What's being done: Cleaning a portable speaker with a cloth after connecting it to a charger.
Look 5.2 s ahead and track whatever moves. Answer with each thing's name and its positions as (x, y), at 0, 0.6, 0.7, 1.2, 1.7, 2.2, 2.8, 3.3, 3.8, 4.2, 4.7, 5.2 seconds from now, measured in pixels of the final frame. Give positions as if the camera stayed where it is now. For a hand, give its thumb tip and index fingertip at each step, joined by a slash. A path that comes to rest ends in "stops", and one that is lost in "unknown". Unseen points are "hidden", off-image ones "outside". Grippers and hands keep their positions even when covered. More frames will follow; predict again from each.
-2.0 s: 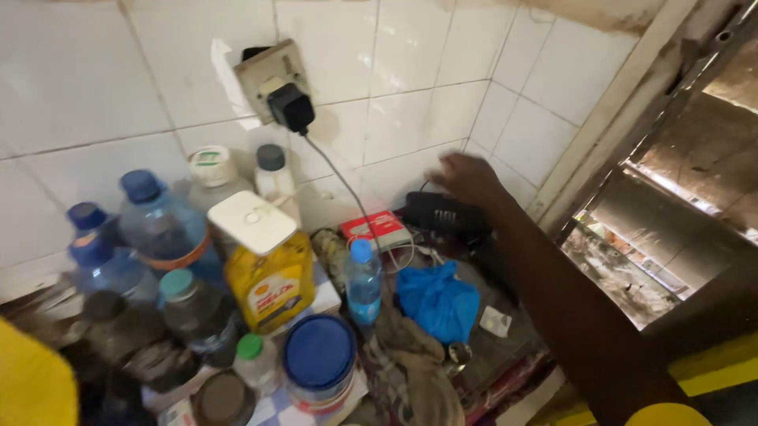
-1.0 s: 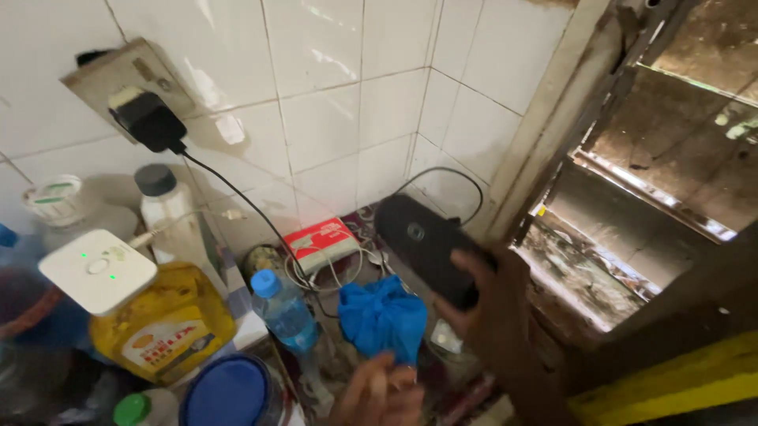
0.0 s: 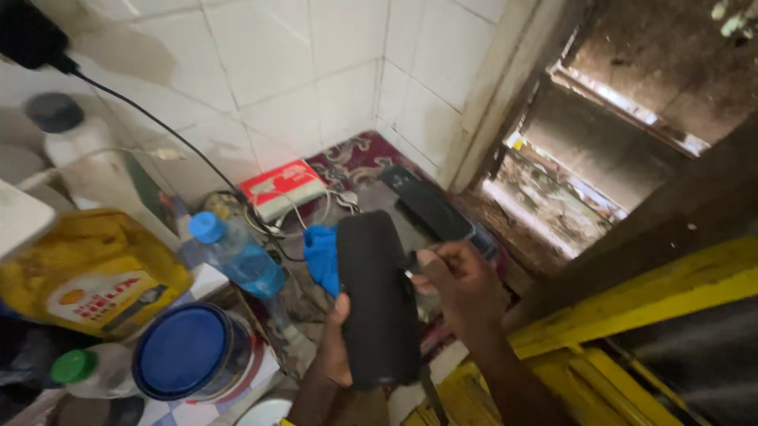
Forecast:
black JBL portable speaker: (378, 298) (366, 308) (368, 307) (375, 311) (361, 305) (366, 320) (365, 326) (364, 323) (359, 326) (351, 323) (352, 325) (358, 320)
black charging cable: (412, 263) (454, 233) (449, 225) (414, 220) (423, 220) (433, 228) (413, 223) (416, 215) (420, 210) (410, 223) (393, 232) (377, 254)
left hand: (342, 298)/(392, 297) (325, 308)/(382, 304) (325, 307)/(380, 299) (332, 313)/(396, 301) (320, 306)/(378, 294) (319, 317)/(390, 303) (315, 325)/(386, 303) (318, 325)/(380, 309) (311, 333)/(384, 317) (303, 327)/(370, 310) (304, 334)/(369, 311) (320, 331)/(372, 311)
right hand: (428, 259)/(431, 263) (418, 301)/(410, 297) (423, 292)/(412, 283) (415, 271)/(416, 264) (420, 288)/(407, 278) (414, 288)/(410, 277) (414, 302)/(405, 296) (421, 297)/(421, 290) (406, 301)/(407, 285) (397, 298)/(392, 284) (411, 316)/(417, 308) (414, 328)/(420, 319)

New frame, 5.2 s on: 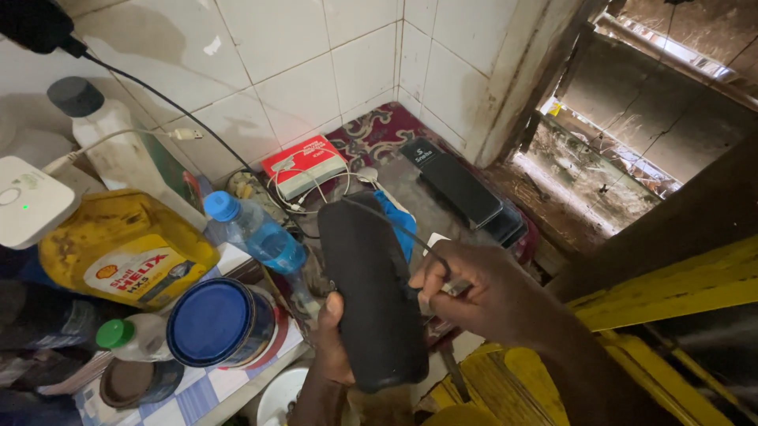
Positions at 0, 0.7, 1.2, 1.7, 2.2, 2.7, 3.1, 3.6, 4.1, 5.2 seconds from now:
black JBL portable speaker: (372, 291) (369, 250) (372, 237) (391, 230) (383, 216) (396, 176) (404, 127) (392, 110) (390, 105) (344, 104)
black charging cable: (393, 224) (427, 149) (426, 136) (438, 134) (435, 122) (398, 102) (298, 239) stops
left hand: (332, 300)/(387, 283) (352, 253)/(366, 234) (356, 261)/(348, 226) (387, 285)/(341, 218) (385, 271)/(336, 212) (383, 229)/(348, 194) (403, 320)/(410, 282) (367, 373)/(380, 328) (358, 368)/(374, 330) outside/(308, 395)
right hand: (428, 304)/(435, 295) (374, 325)/(429, 243) (385, 291)/(421, 195) (401, 271)/(410, 199) (395, 251)/(408, 190) (415, 193)/(446, 149) (389, 103)/(411, 58) (371, 95)/(386, 54) (368, 91)/(397, 49) (395, 138)/(393, 137)

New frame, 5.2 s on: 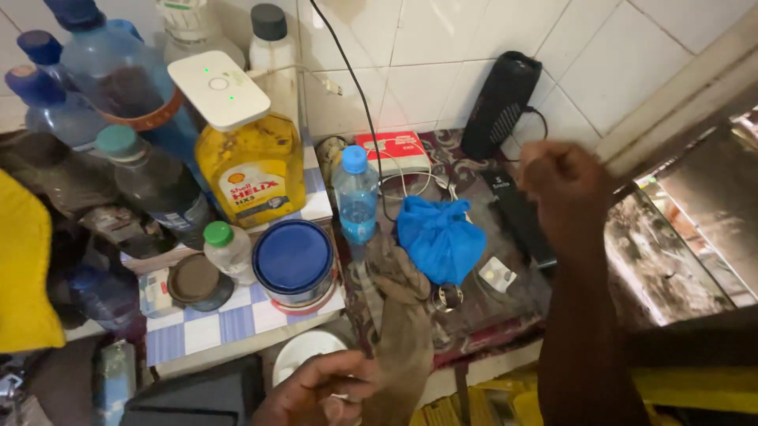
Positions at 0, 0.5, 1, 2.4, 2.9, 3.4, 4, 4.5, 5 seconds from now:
black JBL portable speaker: (500, 105) (494, 118) (566, 90) (190, 302) hidden hidden outside outside (301, 424)
black charging cable: (385, 213) (385, 213) (380, 194) (366, 246) hidden hidden (426, 255) (402, 255) (399, 269)
knotted blue bag: (441, 238) (441, 238) (441, 238) (423, 257) (455, 239) (464, 229) stops
dirty beige cloth: (400, 314) (400, 314) (400, 314) (400, 314) (400, 314) (377, 369) (419, 390) outside outside
right hand: (539, 153)/(534, 152) (502, 78)/(547, 65) (588, 90)/(681, 60) (436, 239)/(451, 212) (471, 223)/(493, 205) (361, 306)/(386, 290) (456, 380)/(447, 375) outside outside

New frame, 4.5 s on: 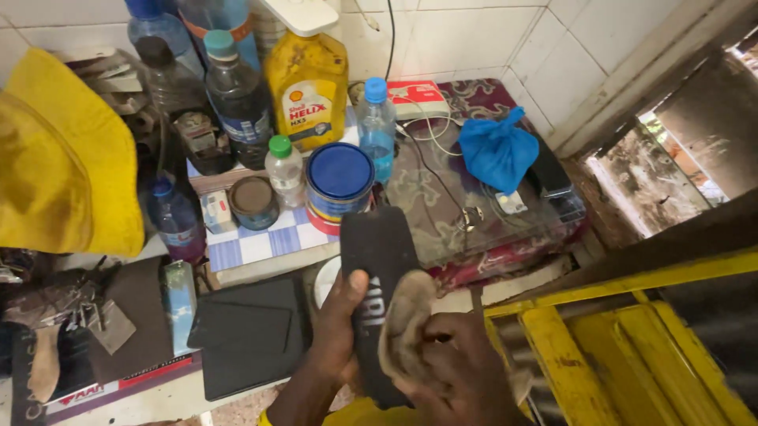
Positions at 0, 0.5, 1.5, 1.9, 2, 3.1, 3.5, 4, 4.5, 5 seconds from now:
black JBL portable speaker: (377, 296) (383, 296) (401, 324) (405, 336) (402, 335) (388, 323) (386, 304) (385, 316) (384, 332) (384, 344)
black charging cable: (441, 180) (436, 195) (428, 177) (420, 174) (420, 170) (420, 179) (422, 173) (422, 184) (413, 188) (424, 177)
dirty beige cloth: (409, 328) (398, 328) (460, 281) (435, 276) (409, 254) (427, 273) (454, 299) (449, 283) (414, 267) (402, 295)
left hand: (356, 276)/(377, 261) (380, 283)/(368, 256) (409, 286)/(400, 245) (437, 304)/(408, 255) (433, 298)/(401, 252) (415, 301)/(398, 249) (378, 309)/(393, 252) (380, 324)/(376, 262) (405, 335)/(405, 266) (392, 344)/(410, 259)
right hand: (414, 357)/(425, 331) (420, 358)/(430, 335) (458, 288)/(471, 249) (409, 244)/(418, 233) (413, 245)/(421, 233) (417, 253)/(430, 244) (469, 265)/(456, 261) (451, 288)/(437, 250) (414, 281)/(406, 255) (406, 304)/(400, 293)

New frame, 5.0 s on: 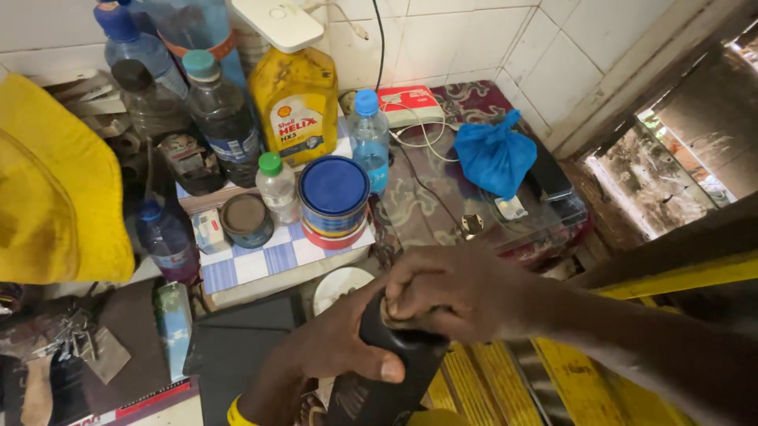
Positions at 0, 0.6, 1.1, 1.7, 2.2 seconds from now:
black JBL portable speaker: (388, 367) (396, 355) (393, 352) (425, 337) (424, 314)
dirty beige cloth: (405, 314) (413, 294) (415, 284) (446, 291) (530, 310)
left hand: (396, 369)/(412, 274) (422, 385)/(408, 286) (412, 379)/(419, 289) (449, 379)/(411, 278) (454, 340)/(391, 264)
right hand: (409, 325)/(402, 314) (408, 310)/(420, 291) (408, 313)/(411, 289) (450, 313)/(462, 300) (571, 275)/(538, 252)

